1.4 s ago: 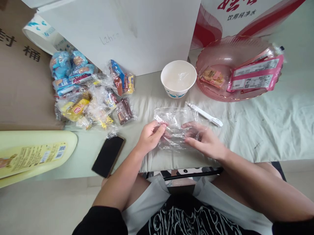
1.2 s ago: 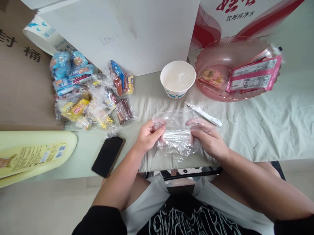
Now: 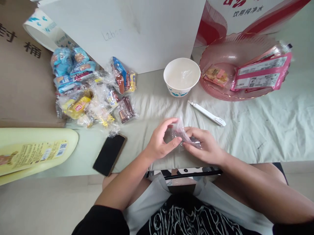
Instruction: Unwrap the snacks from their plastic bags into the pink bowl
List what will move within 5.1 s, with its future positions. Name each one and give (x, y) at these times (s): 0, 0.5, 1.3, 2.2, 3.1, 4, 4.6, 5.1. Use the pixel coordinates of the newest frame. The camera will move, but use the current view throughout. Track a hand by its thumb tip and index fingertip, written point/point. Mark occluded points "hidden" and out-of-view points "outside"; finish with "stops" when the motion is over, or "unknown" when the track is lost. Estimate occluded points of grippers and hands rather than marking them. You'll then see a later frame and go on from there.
small clear plastic wrap: (181, 134) (182, 135) (158, 94) (183, 75) stops
long clear plastic wrap: (126, 110) (126, 110) hidden hidden hidden (171, 123) (172, 121) (173, 121)
brown chocolate snack packets: (126, 110) (126, 110) hidden hidden hidden (171, 126) (173, 125) (173, 124)
white utility knife: (208, 114) (208, 114) (208, 114) (208, 114) (202, 110) (188, 122) (182, 125) (181, 125)
left hand: (181, 139)/(180, 123) (179, 131)/(182, 130) (155, 95)/(144, 101) (181, 52)/(182, 52) unknown
right hand: (183, 143)/(187, 145) (184, 135)/(185, 127) (189, 127)/(189, 134) (194, 122)/(193, 130) (202, 117)/(198, 113) (186, 127)/(183, 125) (187, 128)/(183, 124) (186, 127)/(179, 123)

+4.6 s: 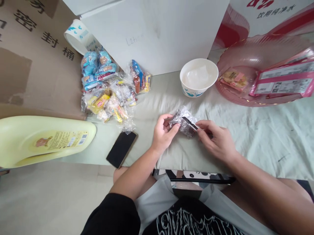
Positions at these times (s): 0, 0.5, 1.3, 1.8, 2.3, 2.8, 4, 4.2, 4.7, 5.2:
long clear plastic wrap: (184, 121) (184, 121) (178, 119) (186, 127) (186, 130) (184, 124) (184, 128) stops
brown chocolate snack packets: (184, 125) (184, 125) (178, 122) (187, 129) (187, 132) (178, 123) (181, 127) stops
white utility knife: (193, 126) (193, 125) (195, 126) (215, 114) (210, 110) stops
left hand: (180, 124)/(173, 117) (182, 126)/(173, 119) (173, 119)/(164, 117) (179, 125)/(173, 120) (178, 122)/(176, 125) (150, 116)/(154, 119) (165, 121)/(168, 121) (164, 121)/(167, 119) stops
right hand: (198, 129)/(195, 126) (197, 129)/(190, 124) (199, 129)/(192, 124) (214, 117)/(213, 111) (205, 133)/(191, 131) (224, 119)/(214, 121) (205, 124)/(201, 126) (203, 124)/(200, 124) (202, 126)/(201, 125) (201, 126)/(201, 125)

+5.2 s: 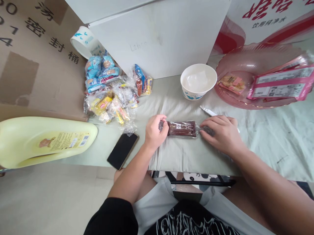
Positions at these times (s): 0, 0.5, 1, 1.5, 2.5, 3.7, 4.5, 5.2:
long clear plastic wrap: (184, 129) (184, 129) (184, 129) (185, 128) (184, 128) (183, 128) (190, 123) (191, 128)
brown chocolate snack packets: (182, 129) (181, 129) (182, 128) (183, 128) (183, 128) (181, 128) (189, 123) (189, 129)
left hand: (164, 122)/(166, 119) (165, 122)/(167, 120) (165, 123)/(168, 121) (165, 123)/(168, 121) (167, 126)/(170, 123) (162, 122)/(163, 123) (156, 117)/(154, 121) (167, 128)/(167, 132)
right hand: (202, 128)/(201, 127) (203, 127)/(201, 127) (203, 128)/(202, 130) (200, 129)/(197, 126) (199, 131)/(196, 129) (206, 124)/(203, 123) (225, 114)/(226, 116) (227, 112)/(229, 112)

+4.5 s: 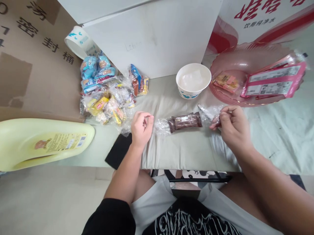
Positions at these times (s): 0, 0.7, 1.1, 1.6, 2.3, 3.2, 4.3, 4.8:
long clear plastic wrap: (185, 121) (187, 126) (181, 123) (180, 123) (180, 127) (181, 136) (177, 140) (173, 140)
brown chocolate snack packets: (185, 122) (185, 128) (177, 124) (178, 123) (180, 126) (183, 129) (186, 137) (194, 134)
left hand: (152, 117)/(151, 121) (164, 127)/(164, 131) (163, 123)/(160, 128) (162, 124)/(161, 119) (166, 134)/(160, 141) (170, 136)/(169, 120) (172, 130)/(170, 136) (165, 123)/(163, 130)
right hand: (219, 112)/(220, 114) (221, 110)/(223, 110) (204, 125)/(204, 117) (203, 129)/(196, 124) (196, 133)/(195, 137) (189, 143)/(184, 143) (187, 136)/(184, 128) (191, 140)/(190, 134)

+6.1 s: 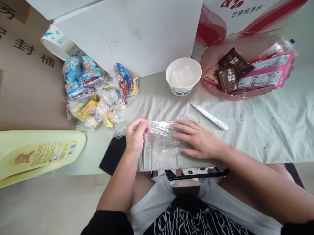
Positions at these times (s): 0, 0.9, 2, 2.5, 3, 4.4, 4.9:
long clear plastic wrap: (166, 138) (173, 126) (169, 129) (169, 128) (177, 114) (175, 111) (180, 116)
left hand: (147, 121)/(148, 127) (140, 114)/(137, 118) (138, 115)/(135, 118) (137, 131)/(132, 127) (158, 129)/(163, 129) (151, 123)/(151, 114) (155, 127)/(154, 122)
right hand: (180, 149)/(172, 137) (224, 114)/(216, 111) (191, 130)/(195, 133) (198, 123)/(205, 131) (202, 118)/(201, 121) (203, 115)/(204, 106) (204, 116)/(203, 108)

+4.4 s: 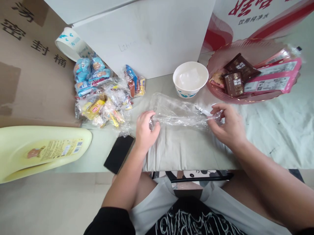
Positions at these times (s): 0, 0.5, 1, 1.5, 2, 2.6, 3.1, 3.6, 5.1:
long clear plastic wrap: (181, 113) (185, 118) (188, 122) (186, 122) (183, 122) (184, 124) (184, 129) (177, 150) (179, 158)
left hand: (157, 123)/(157, 115) (160, 128)/(159, 123) (164, 131)/(159, 126) (157, 124)/(156, 118) (152, 121)/(150, 117) (154, 123)/(154, 125) (164, 133)/(163, 128) (169, 148)/(168, 141) (175, 131)/(167, 127)
right hand: (209, 118)/(210, 109) (209, 118)/(209, 111) (206, 120)/(209, 118) (211, 116)/(214, 107) (210, 117)/(214, 106) (208, 118)/(214, 104) (206, 120)/(209, 108) (187, 153)/(188, 154) (182, 148)/(184, 150)

